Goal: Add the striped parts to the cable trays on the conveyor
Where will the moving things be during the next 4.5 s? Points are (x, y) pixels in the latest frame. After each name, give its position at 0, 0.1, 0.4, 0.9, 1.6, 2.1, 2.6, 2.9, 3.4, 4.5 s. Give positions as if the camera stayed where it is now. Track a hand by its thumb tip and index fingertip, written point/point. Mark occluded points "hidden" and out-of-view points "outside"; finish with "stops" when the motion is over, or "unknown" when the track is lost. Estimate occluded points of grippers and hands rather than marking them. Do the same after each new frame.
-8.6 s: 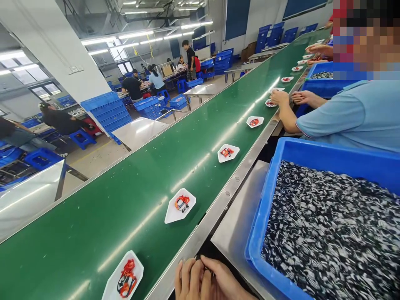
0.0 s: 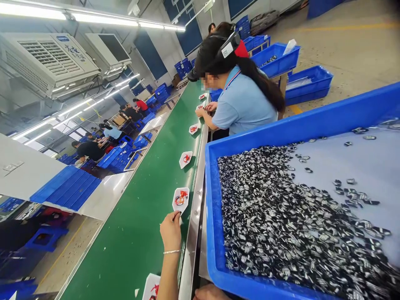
small black striped part: (179, 214) (179, 213) (179, 212) (159, 257) (159, 257) (159, 257) (159, 257) (159, 257) (159, 257) hidden
left hand: (177, 214)/(179, 212) (177, 212)/(179, 212) (178, 213)/(179, 216) (197, 277)/(199, 278) outside outside outside outside (182, 283)/(185, 278) (194, 292)/(196, 290)
right hand: (188, 299)/outside outside (189, 289)/outside (194, 283)/(193, 299) (196, 289)/outside (194, 296)/outside (193, 299)/outside (193, 299)/outside (194, 298)/outside (195, 283)/(193, 299)

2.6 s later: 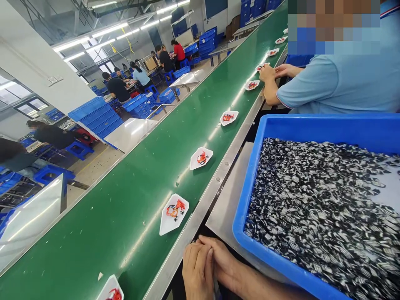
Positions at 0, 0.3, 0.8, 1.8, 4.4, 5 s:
small black striped part: hidden hidden hidden hidden (202, 217) (186, 187)
left hand: (207, 254)/(213, 247) (208, 252)/(213, 245) (196, 223)/(198, 221) (203, 233)/(204, 233) (200, 220)/(196, 216) (184, 187)/(184, 188)
right hand: (199, 236)/(198, 245) (199, 236)/(199, 244) (199, 236)/(198, 245) (203, 227)/(198, 236) (201, 231)/(195, 237) (203, 238)/(197, 240)

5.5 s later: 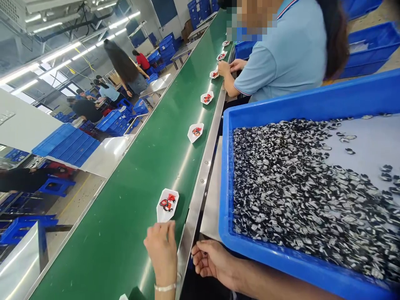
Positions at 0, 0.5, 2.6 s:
left hand: (173, 224)/(175, 224) (202, 261)/(206, 252) (181, 174)/(182, 177)

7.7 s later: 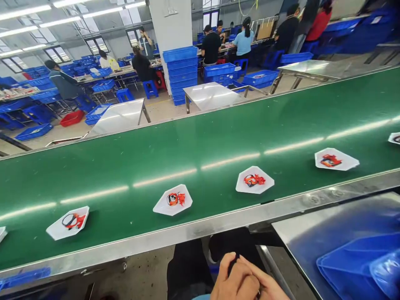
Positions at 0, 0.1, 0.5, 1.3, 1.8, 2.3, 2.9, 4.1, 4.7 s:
small black striped part: hidden hidden hidden hidden hidden hidden hidden (267, 182) (240, 186)
left hand: (254, 283)/(262, 292) (257, 279)/(265, 291) (277, 274)/(279, 284) (230, 189)/(228, 190) (218, 189)/(216, 192) (282, 247)/(284, 238) (292, 250)/(293, 245) (255, 185)/(250, 186) (244, 192)/(244, 191)

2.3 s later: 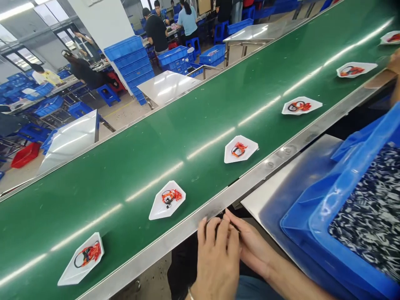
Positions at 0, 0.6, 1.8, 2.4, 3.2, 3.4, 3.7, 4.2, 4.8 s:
small black striped part: hidden hidden (211, 179) (182, 197) (182, 197) (182, 197) (182, 197) (182, 197) hidden
small black striped part: hidden hidden hidden hidden hidden hidden hidden (224, 199) (214, 172)
left hand: (235, 242)/(236, 230) (244, 241)/(247, 233) (205, 183)/(203, 184) (196, 194)/(198, 192) (245, 238)/(250, 231) (247, 236)/(252, 228) (247, 229)/(255, 222) (226, 201)/(225, 197) (214, 176)/(213, 173)
right hand: (225, 212)/(223, 222) (227, 213)/(223, 215) (232, 207)/(231, 218) (232, 207)/(228, 216) (232, 212)/(232, 217) (232, 212)/(232, 217) (232, 212)/(231, 218) (229, 211)/(229, 218) (233, 208)/(230, 217)

